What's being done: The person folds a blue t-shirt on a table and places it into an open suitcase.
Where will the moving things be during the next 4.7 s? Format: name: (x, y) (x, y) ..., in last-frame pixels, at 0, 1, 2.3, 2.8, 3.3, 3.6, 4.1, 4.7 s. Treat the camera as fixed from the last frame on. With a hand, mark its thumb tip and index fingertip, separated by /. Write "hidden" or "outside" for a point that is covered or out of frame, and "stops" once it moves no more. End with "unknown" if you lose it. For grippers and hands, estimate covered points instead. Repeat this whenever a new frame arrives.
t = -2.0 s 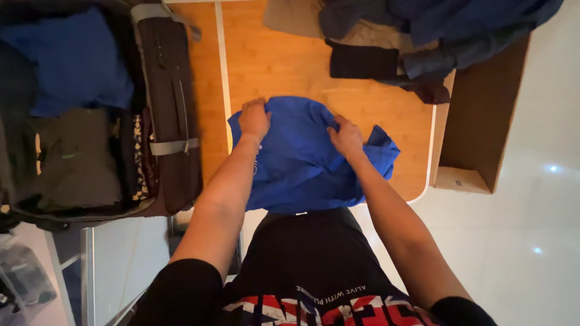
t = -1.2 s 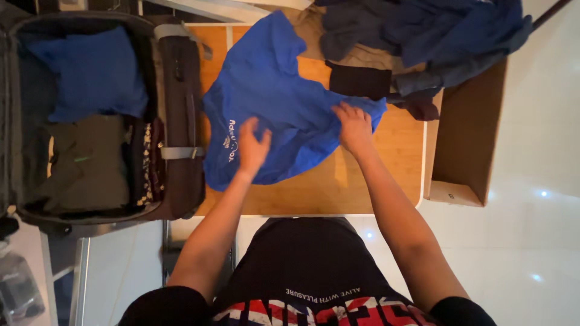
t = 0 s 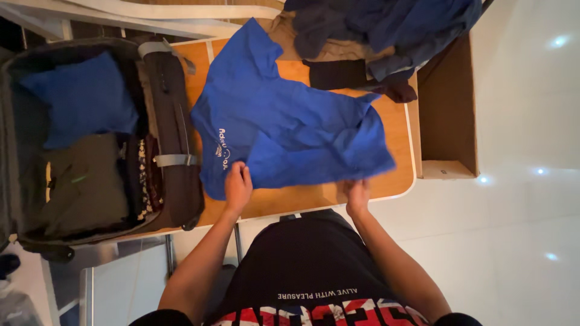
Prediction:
blue t-shirt with white lettering: (281, 127) (291, 139) (294, 136) (302, 134) (296, 138) (295, 127) (285, 133) (284, 127)
left hand: (246, 167)/(244, 166) (240, 204)/(231, 204) (232, 200)/(233, 201) (266, 203)/(264, 206) (321, 198)/(313, 191) (337, 206)/(330, 191) (308, 211)/(310, 206) (331, 200)/(328, 182)
right hand: (358, 171)/(355, 169) (338, 190)/(339, 178) (293, 214)/(289, 205) (305, 199)/(308, 196) (359, 166)/(376, 168) (371, 166)/(375, 169) (379, 207)/(374, 205) (380, 182)/(374, 181)

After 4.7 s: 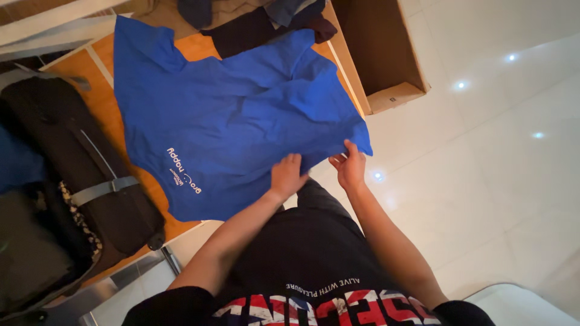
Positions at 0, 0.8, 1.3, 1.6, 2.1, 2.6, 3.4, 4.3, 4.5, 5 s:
blue t-shirt with white lettering: (234, 122) (232, 117) (239, 126) (246, 126) (243, 123) (240, 125) (250, 137) (245, 133) (248, 133) (239, 130)
left hand: (308, 176)/(299, 160) (262, 153)/(252, 151) (245, 205)/(241, 215) (252, 203)/(253, 208) (234, 177)/(238, 182) (206, 187)/(192, 186) (192, 216)/(192, 214) (211, 177)/(218, 177) (200, 177)/(206, 177) (208, 176)/(212, 180)
right hand: (348, 142)/(343, 142) (307, 134)/(304, 135) (284, 193)/(287, 184) (285, 191)/(291, 184) (280, 158)/(280, 153) (271, 151)/(272, 142) (280, 177)/(280, 167) (237, 162)/(243, 164) (241, 169)/(246, 170) (247, 169)/(250, 160)

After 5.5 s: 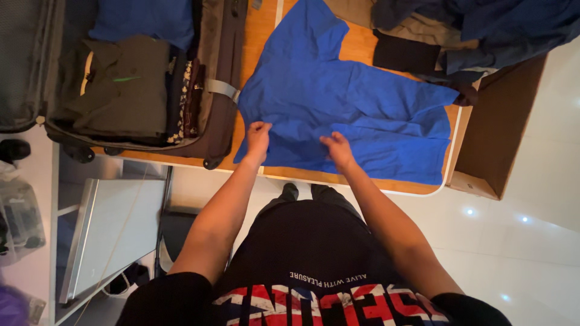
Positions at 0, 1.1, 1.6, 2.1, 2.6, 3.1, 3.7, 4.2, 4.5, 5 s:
blue t-shirt with white lettering: (337, 113) (356, 110) (353, 109) (358, 112) (366, 115) (364, 118) (363, 124) (360, 133) (365, 137) (350, 146)
left hand: (273, 124)/(269, 125) (347, 168)/(349, 156) (336, 171)/(337, 167) (373, 131)/(375, 122) (406, 90)/(417, 76) (396, 82)/(402, 76) (364, 97)/(368, 92) (339, 77)/(334, 77) (325, 106)/(323, 104) (322, 148)/(323, 138)
right hand: (321, 138)/(325, 139) (416, 175)/(422, 179) (425, 182)/(422, 184) (452, 163)/(464, 166) (445, 150)/(452, 151) (453, 106)/(452, 99) (459, 127)/(456, 118) (451, 151)/(459, 144) (460, 163)/(458, 159) (423, 163)/(431, 154)

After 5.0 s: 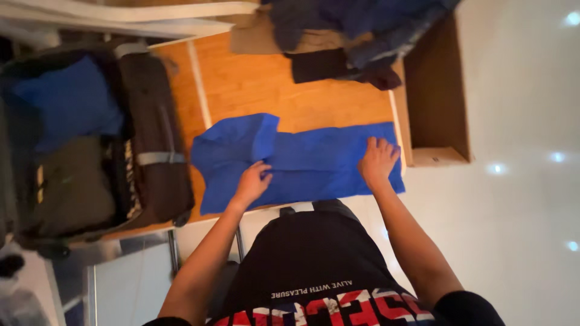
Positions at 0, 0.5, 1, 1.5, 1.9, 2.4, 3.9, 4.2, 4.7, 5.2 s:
blue t-shirt with white lettering: (295, 166) (301, 169) (310, 168) (310, 173) (310, 166) (315, 163) (314, 159) (314, 158) (314, 156) (315, 147)
left hand: (270, 177)/(269, 168) (244, 172)/(250, 170) (238, 184)/(246, 183) (232, 190)/(253, 192) (251, 193)/(251, 194) (232, 146)/(225, 147) (245, 177)/(241, 180) (240, 183)/(235, 185) (231, 201)/(226, 192) (258, 200)/(252, 187)
right hand: (366, 155)/(368, 144) (276, 143)/(281, 145) (271, 144)/(275, 141) (273, 194)/(266, 190) (277, 194)/(269, 188) (280, 134)/(285, 119) (298, 179)/(308, 179) (305, 180)/(310, 179) (318, 154)/(314, 164) (323, 139)/(320, 145)

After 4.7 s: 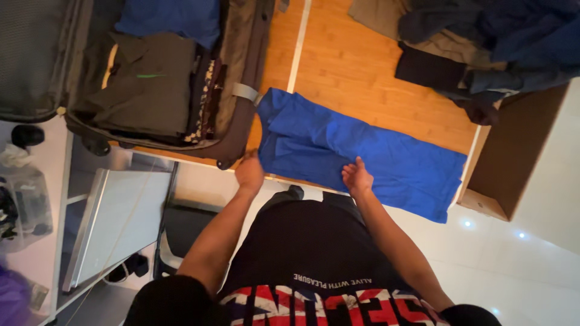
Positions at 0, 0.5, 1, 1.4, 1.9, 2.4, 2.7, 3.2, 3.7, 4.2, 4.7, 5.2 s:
blue t-shirt with white lettering: (355, 156) (361, 148) (367, 142) (367, 144) (371, 138) (375, 144) (374, 146) (370, 146) (379, 148) (354, 146) (354, 141) (355, 141)
left hand: (256, 159)/(254, 149) (284, 172)/(285, 156) (270, 158)/(270, 159) (297, 156)/(298, 141) (377, 146)/(382, 122) (369, 138)/(364, 109) (390, 156)/(389, 133) (425, 146)/(420, 149) (469, 158)/(440, 154) (383, 126)/(382, 122) (353, 116)/(349, 104) (375, 148)/(377, 139)
right hand: (357, 155)/(347, 162) (369, 143)/(363, 148) (346, 174)/(349, 168) (376, 175)/(380, 173) (453, 163)/(464, 167) (482, 149)/(487, 153) (463, 169)/(463, 172) (460, 173)/(455, 179) (441, 173)/(451, 168) (377, 173)/(383, 163) (364, 184)/(367, 173) (400, 190)/(409, 184)

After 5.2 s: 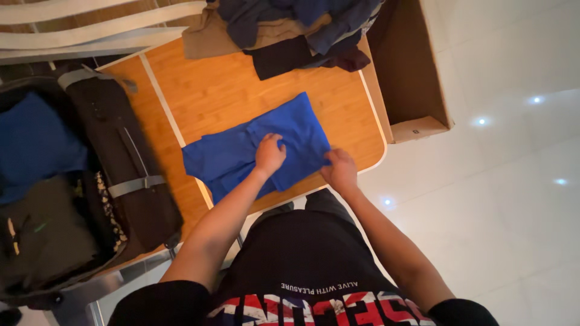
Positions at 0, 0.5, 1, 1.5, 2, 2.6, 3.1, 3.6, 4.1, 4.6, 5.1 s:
blue t-shirt with white lettering: (261, 152) (250, 160) (223, 179) (234, 176) (241, 177) (241, 168) (265, 162) (256, 163) (257, 161) (256, 168) (232, 167)
left hand: (283, 145)/(280, 137) (286, 140)/(277, 140) (223, 172)/(226, 169) (213, 183)/(209, 179) (250, 188)/(231, 174) (203, 172)/(233, 159) (245, 186)/(244, 187) (224, 180)/(219, 177) (250, 145)/(239, 127) (238, 154)/(234, 147) (196, 180)/(191, 175)
right hand: (325, 165)/(326, 156) (300, 151)/(302, 138) (238, 202)/(232, 182) (259, 197)/(243, 175) (264, 188)/(255, 165) (253, 183)/(241, 169) (291, 183)/(291, 168) (295, 164)/(300, 159) (275, 186)/(273, 196) (277, 184)/(274, 188) (270, 148)/(264, 150)

